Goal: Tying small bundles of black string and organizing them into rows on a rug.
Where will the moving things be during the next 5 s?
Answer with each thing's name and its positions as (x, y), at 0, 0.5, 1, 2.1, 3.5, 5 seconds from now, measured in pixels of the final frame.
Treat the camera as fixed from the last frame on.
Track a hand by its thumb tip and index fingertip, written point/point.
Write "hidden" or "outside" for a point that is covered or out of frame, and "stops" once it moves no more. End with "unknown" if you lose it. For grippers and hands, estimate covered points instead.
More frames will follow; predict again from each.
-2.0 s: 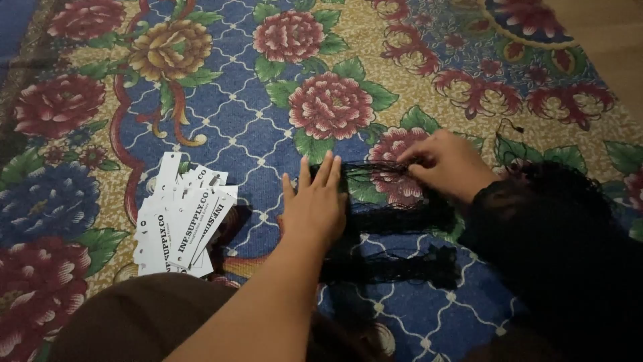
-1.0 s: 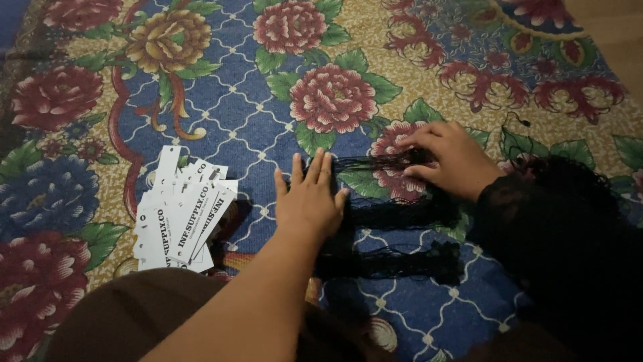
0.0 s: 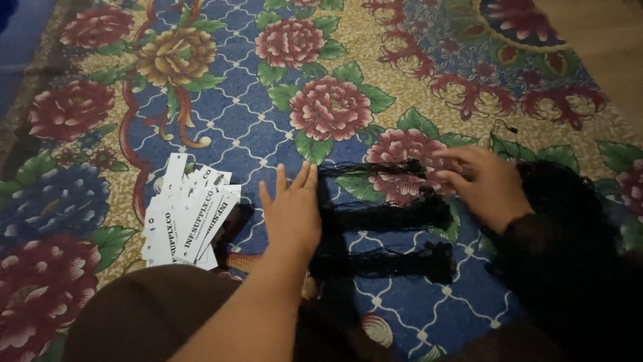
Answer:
single black string: hidden hidden (507, 169) (509, 211) (449, 271) (376, 180)
left hand: (303, 207)/(311, 167) (311, 222)/(308, 184) (314, 224)/(312, 184) (364, 256)/(364, 214) (451, 262)/(440, 266) (313, 183)/(309, 190)
right hand: (442, 177)/(437, 157) (499, 202)/(510, 194) (516, 170)/(522, 167) (517, 211)/(527, 222) (456, 278)/(453, 275) (441, 181)/(442, 177)

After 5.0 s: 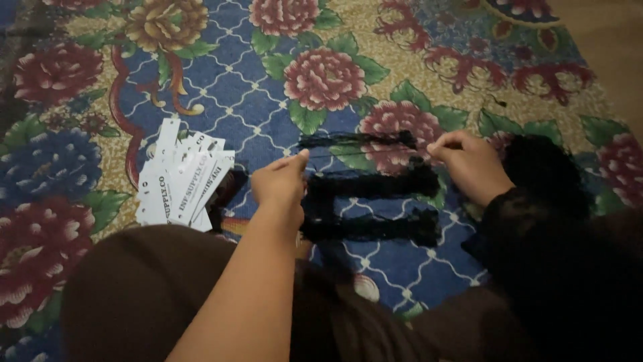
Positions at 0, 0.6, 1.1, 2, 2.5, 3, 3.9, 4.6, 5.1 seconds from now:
single black string: (367, 152) (356, 133) hidden hidden hidden hidden hidden hidden hidden
single black string: hidden hidden hidden hidden hidden (483, 183) (464, 206) (463, 206) (458, 225)
left hand: (305, 154)/(300, 162) (299, 139)/(295, 140) (298, 147)/(284, 147) (319, 170)/(305, 162) (328, 176)/(317, 166) (340, 184)/(329, 175) (462, 199)/(470, 213) (437, 188)/(443, 194) (460, 214)/(460, 230)
right hand: (429, 153)/(431, 150) (414, 135)/(418, 137) (473, 137)/(475, 139) (482, 177)/(498, 184) (488, 179)/(500, 183) (491, 182)/(506, 181) (481, 215)/(469, 199) (487, 214)/(472, 198) (475, 229)/(466, 215)

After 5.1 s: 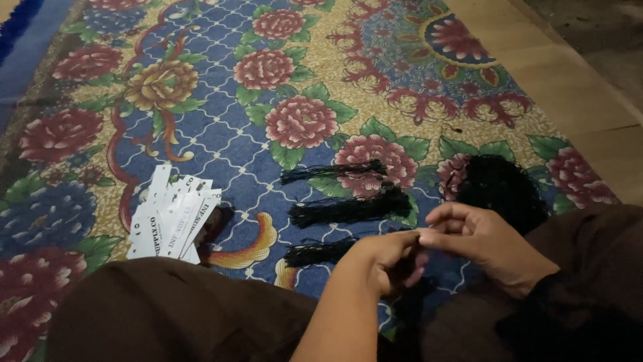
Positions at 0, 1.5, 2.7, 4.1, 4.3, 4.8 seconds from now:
single black string: (419, 239) (334, 169) hidden hidden hidden hidden
left hand: (422, 231)/(424, 245) (283, 175)/(280, 177) (295, 174)/(278, 179) (290, 200)/(279, 197) (296, 203)/(286, 199) (349, 223)/(343, 222)
right hand: (430, 240)/(423, 229) (383, 163)/(389, 155) (376, 169)/(387, 149) (461, 190)/(469, 197) (462, 181)/(474, 185) (432, 206)/(435, 192)

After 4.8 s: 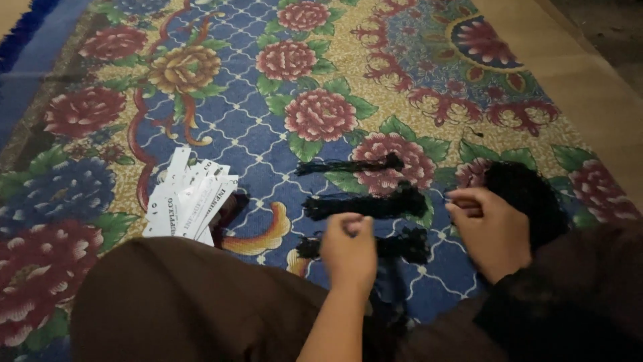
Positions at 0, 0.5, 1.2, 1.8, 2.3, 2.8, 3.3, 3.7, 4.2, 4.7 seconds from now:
single black string: (447, 202) (431, 229) (405, 223) (369, 183) (353, 160) (349, 157) hidden hidden hidden hidden
left hand: (366, 223)/(359, 221) (426, 219)/(435, 230) (372, 217)/(380, 224) (311, 184)/(319, 192) (303, 165)/(301, 166) (300, 164)/(296, 167) (287, 182)/(294, 183) (301, 203)/(308, 197) (305, 211)/(311, 206) (307, 216)/(312, 209)
right hand: (452, 212)/(455, 198) (439, 241)/(436, 234) (434, 229)/(436, 219) (428, 181)/(430, 181) (403, 156)/(406, 152) (398, 155)/(402, 151) (470, 187)/(469, 185) (469, 217)/(465, 208) (464, 216)/(473, 216) (459, 213)/(475, 215)

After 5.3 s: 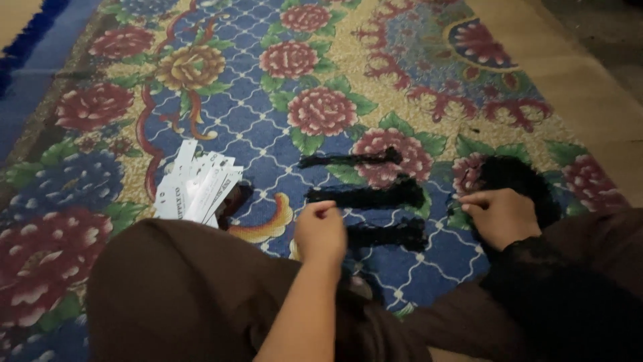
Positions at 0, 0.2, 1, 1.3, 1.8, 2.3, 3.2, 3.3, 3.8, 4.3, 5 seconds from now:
single black string: (455, 202) (451, 205) (433, 235) (432, 224) (411, 217) (394, 206) (358, 153) (356, 150) (352, 148) (350, 146) hidden
left hand: (329, 215)/(334, 209) (376, 219)/(375, 215) (435, 212)/(442, 219) (422, 217)/(428, 217) (380, 210)/(381, 210) (332, 201)/(333, 200) (305, 159)/(305, 160) (304, 155)/(305, 157) (302, 151)/(302, 158) (302, 148)/(300, 159) (315, 165)/(303, 174)
right hand: (471, 209)/(467, 204) (460, 212)/(456, 202) (427, 238)/(426, 228) (450, 222)/(441, 217) (438, 222)/(437, 212) (447, 210)/(446, 201) (412, 150)/(418, 147) (410, 146)/(414, 143) (402, 147)/(407, 144) (399, 145)/(402, 144) (448, 198)/(448, 199)

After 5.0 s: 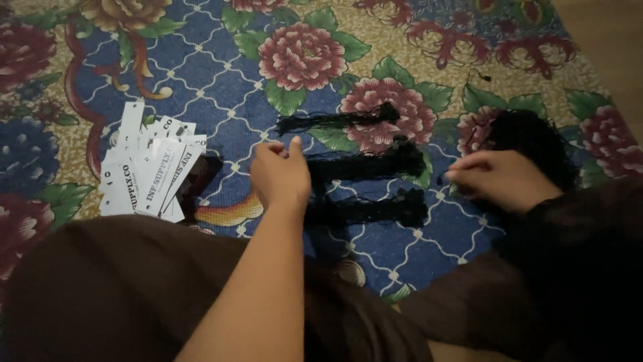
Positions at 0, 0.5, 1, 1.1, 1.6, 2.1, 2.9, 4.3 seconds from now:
single black string: (441, 180) (442, 184) (418, 219) (425, 220) (423, 218) (418, 220) (419, 207) (379, 168)
left hand: (294, 142)/(281, 152) (358, 150)/(345, 161) (414, 201)/(424, 222) (422, 210)/(424, 221) (417, 220)/(415, 218) (417, 219)/(416, 226) (399, 210)/(402, 222) (311, 174)/(312, 181)
right hand: (455, 178)/(454, 177) (445, 186)/(448, 183) (426, 224)/(420, 221) (427, 229)/(423, 231) (432, 222)/(426, 216) (431, 225)/(423, 218) (438, 214)/(429, 208) (452, 177)/(448, 174)

